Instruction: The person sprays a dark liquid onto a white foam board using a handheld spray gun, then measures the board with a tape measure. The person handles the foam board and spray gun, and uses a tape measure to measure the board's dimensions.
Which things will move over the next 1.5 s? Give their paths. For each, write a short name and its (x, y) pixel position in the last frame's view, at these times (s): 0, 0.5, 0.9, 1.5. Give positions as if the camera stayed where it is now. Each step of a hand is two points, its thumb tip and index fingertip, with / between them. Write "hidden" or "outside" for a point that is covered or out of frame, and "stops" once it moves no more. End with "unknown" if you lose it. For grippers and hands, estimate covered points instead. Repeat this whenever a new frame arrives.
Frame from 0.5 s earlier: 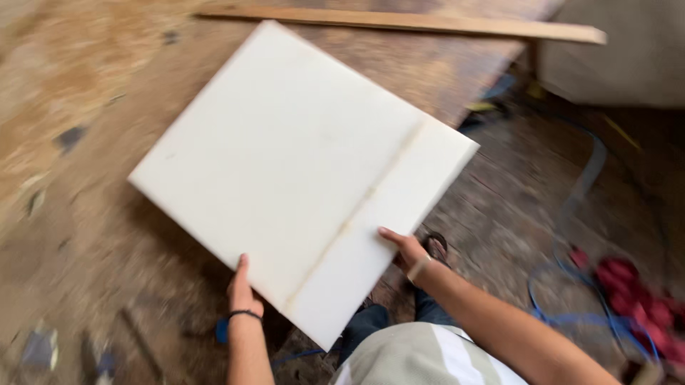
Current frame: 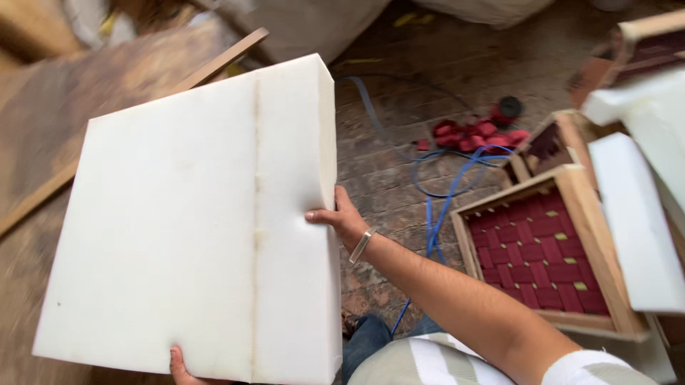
white foam board: (199, 230) (547, 125) outside outside
left hand: (178, 340)/(202, 319) (457, 178)/(457, 165) (657, 140)/(636, 133) outside
right hand: (308, 218)/(324, 191) (671, 202)/(637, 189) outside outside

